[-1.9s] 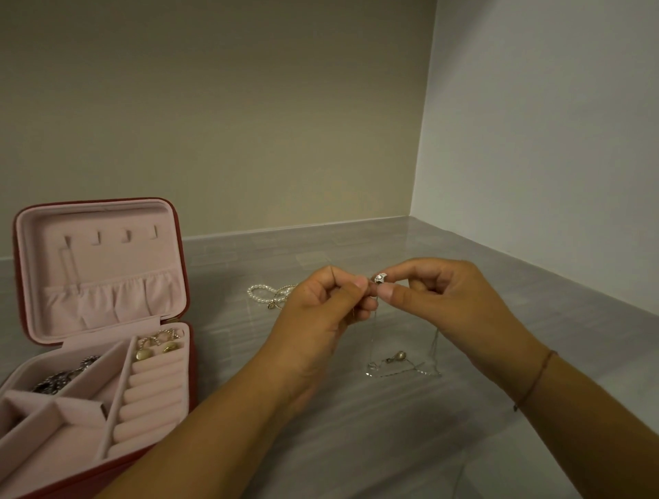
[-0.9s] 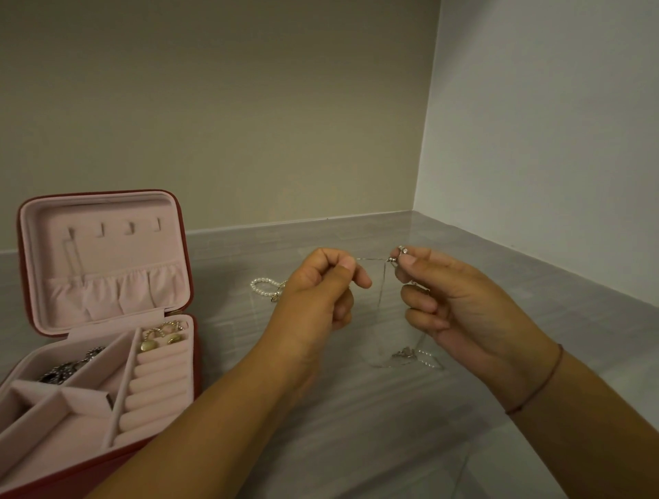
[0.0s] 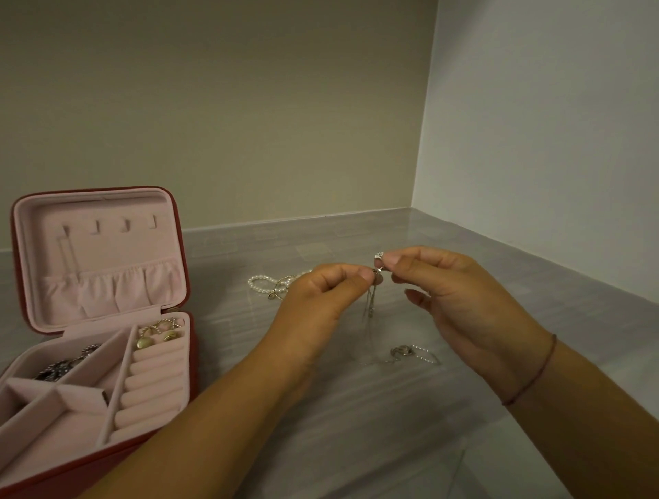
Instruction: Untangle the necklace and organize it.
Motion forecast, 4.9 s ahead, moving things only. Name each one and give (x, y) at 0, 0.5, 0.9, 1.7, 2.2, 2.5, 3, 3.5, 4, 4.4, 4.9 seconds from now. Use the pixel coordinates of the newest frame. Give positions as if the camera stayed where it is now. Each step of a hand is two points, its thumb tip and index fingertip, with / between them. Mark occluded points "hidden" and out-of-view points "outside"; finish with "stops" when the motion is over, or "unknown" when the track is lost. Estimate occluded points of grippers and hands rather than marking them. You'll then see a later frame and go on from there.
thin silver pendant necklace: (375, 298) (378, 304) (382, 308) (374, 306) (385, 308) (389, 309) (389, 314) (383, 320) (381, 325) (390, 324) (382, 324)
left hand: (371, 269)/(383, 274) (371, 269)/(383, 289) (376, 278)/(374, 278) (386, 281)/(383, 274) (383, 281)/(391, 273) (388, 288)/(398, 279) (391, 287)/(402, 284) (377, 279)/(390, 279) (375, 283)/(386, 283) (384, 286)/(393, 289) (375, 290)/(381, 292)
right hand: (386, 261)/(372, 262) (390, 249)/(380, 257) (388, 244)/(381, 250) (378, 243)/(374, 248) (385, 249)/(378, 255) (383, 249)/(377, 254) (380, 255)/(371, 261) (382, 272)/(387, 271) (378, 282)/(382, 281) (384, 280)/(382, 278) (384, 286)/(385, 285)

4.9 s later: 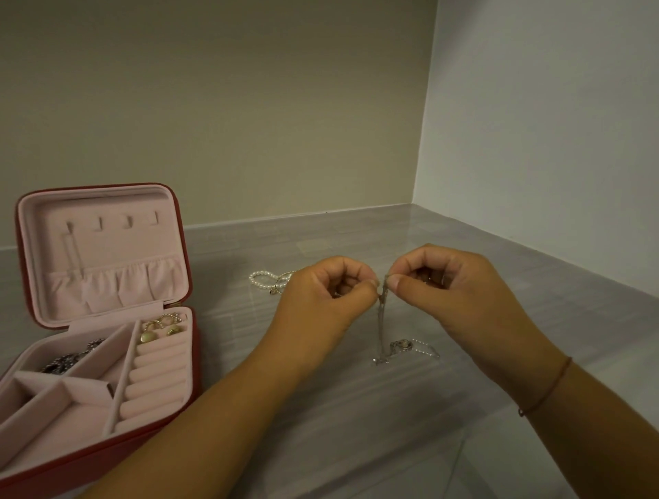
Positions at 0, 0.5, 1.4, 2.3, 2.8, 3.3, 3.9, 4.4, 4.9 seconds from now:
thin silver pendant necklace: (381, 317) (384, 317) (389, 317) (399, 274) (419, 269) (429, 264) (425, 270) (390, 296) (373, 298)
left hand: (375, 284)/(380, 286) (383, 284)/(386, 281) (388, 287)/(393, 282) (320, 261)/(325, 265) (331, 270)/(333, 269) (319, 240)/(343, 300) (323, 258)/(361, 310) (382, 273)/(387, 264) (372, 270)/(376, 278)
right hand: (383, 280)/(384, 279) (382, 282)/(383, 280) (388, 278)/(386, 278) (413, 271)/(423, 269) (440, 252)/(447, 253) (450, 245)/(459, 245) (435, 246)/(446, 247) (393, 254)/(390, 254) (387, 265)/(385, 267)

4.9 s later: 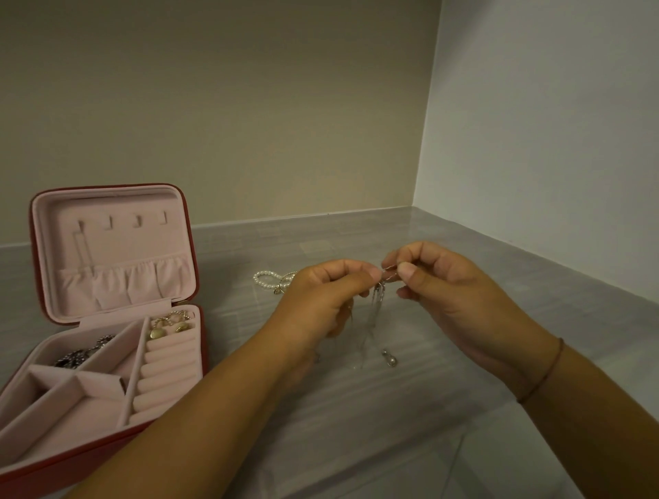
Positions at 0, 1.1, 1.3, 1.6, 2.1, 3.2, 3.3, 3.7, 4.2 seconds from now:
thin silver pendant necklace: (378, 298) (363, 311) (364, 316) (369, 320) (387, 332) (406, 355) (406, 355) (407, 332) (404, 340)
left hand: (377, 270)/(381, 278) (364, 262)/(368, 311) (366, 264)/(370, 320) (361, 257)/(361, 293) (348, 263)/(344, 259) (359, 285)/(347, 307) (369, 295)/(350, 313) (369, 320)/(357, 327) (364, 294)/(351, 333)
right hand: (392, 266)/(390, 268) (440, 284)/(428, 293) (448, 284)/(467, 271) (478, 292)/(455, 251) (486, 298)/(455, 266) (504, 296)/(492, 282) (499, 288)/(503, 271) (533, 273)/(515, 259) (504, 302)/(496, 275)

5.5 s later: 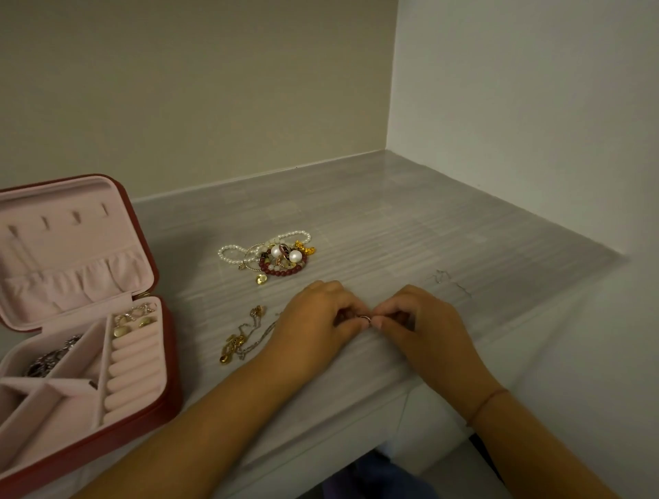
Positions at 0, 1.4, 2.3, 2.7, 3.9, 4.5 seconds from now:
thin silver pendant necklace: (368, 319) (354, 292) (378, 294) (376, 296) (369, 301) (368, 307)
left hand: (370, 319)/(372, 314) (347, 285)/(337, 294) (359, 300)/(366, 291) (362, 298)/(371, 291) (327, 266)/(350, 240) (328, 271)/(347, 238)
right hand: (370, 316)/(370, 316) (376, 280)/(364, 275) (383, 256)/(374, 253) (374, 262)/(364, 260) (375, 270)/(364, 268) (373, 286)/(372, 309)

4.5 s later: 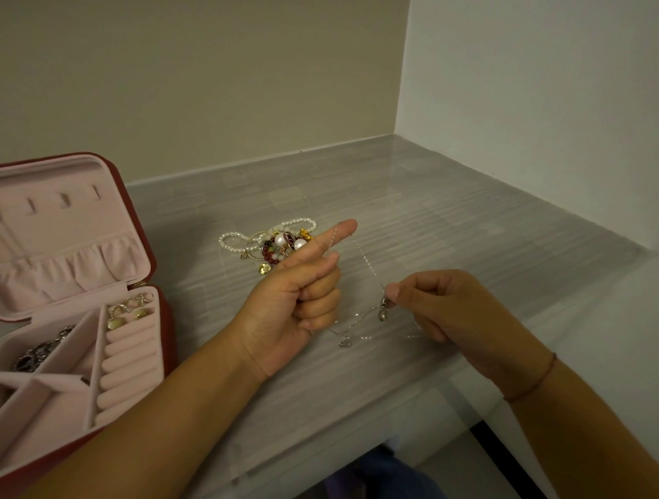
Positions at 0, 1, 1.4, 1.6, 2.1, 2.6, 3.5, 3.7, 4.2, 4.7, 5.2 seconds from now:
thin silver pendant necklace: (381, 302) (353, 304) (353, 299) (353, 298) (350, 294) (366, 292) (380, 296) (375, 293) (374, 284) (363, 296) (364, 291)
left hand: (339, 263)/(358, 226) (346, 262)/(348, 241) (342, 255)/(350, 241) (354, 265)/(360, 243) (348, 264)/(359, 245) (345, 262)/(359, 243) (327, 252)/(341, 224) (329, 254)/(341, 223) (371, 280)/(331, 239) (363, 279)/(365, 281) (317, 248)/(322, 267)
right hand: (387, 280)/(384, 304) (378, 289)/(372, 294) (367, 299)/(364, 300) (364, 298)/(364, 297) (359, 300)/(358, 281) (384, 275)/(375, 283) (391, 279)/(376, 287) (389, 279)/(383, 288) (389, 264)/(379, 273) (370, 268)/(368, 274) (391, 262)/(382, 267)

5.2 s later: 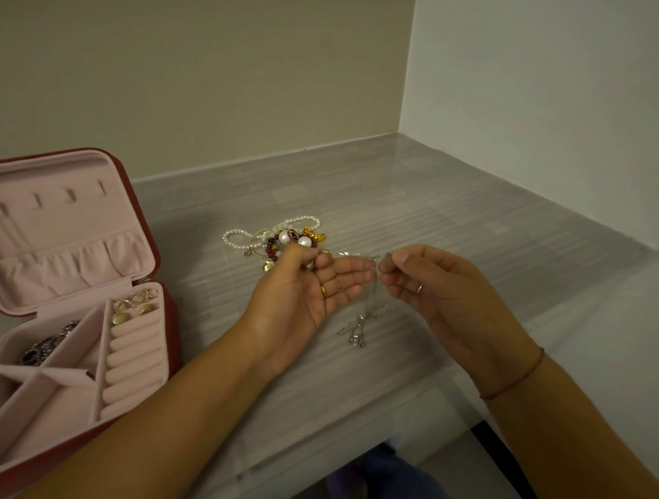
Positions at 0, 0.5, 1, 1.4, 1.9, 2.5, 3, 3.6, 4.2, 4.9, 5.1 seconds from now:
thin silver pendant necklace: (369, 288) (367, 280) (367, 281) (368, 282) (366, 299) (367, 304) (370, 285) (369, 283) (379, 279) (359, 281) (362, 290)
left hand: (322, 245)/(327, 264) (359, 273)/(328, 270) (353, 266)/(347, 262) (348, 252)/(338, 272) (352, 251)/(361, 274) (370, 277)/(369, 273) (360, 258)/(379, 268) (365, 258)/(359, 284) (361, 266)/(365, 265) (353, 266)/(381, 248) (360, 272)/(384, 260)
right hand: (397, 259)/(387, 265) (388, 256)/(382, 261) (386, 252)/(380, 262) (389, 253)/(383, 260) (393, 247)/(389, 253) (374, 285)/(371, 287) (396, 249)/(396, 271) (406, 245)/(399, 270) (415, 249)/(409, 266) (385, 263)/(366, 271) (363, 292)/(355, 266)

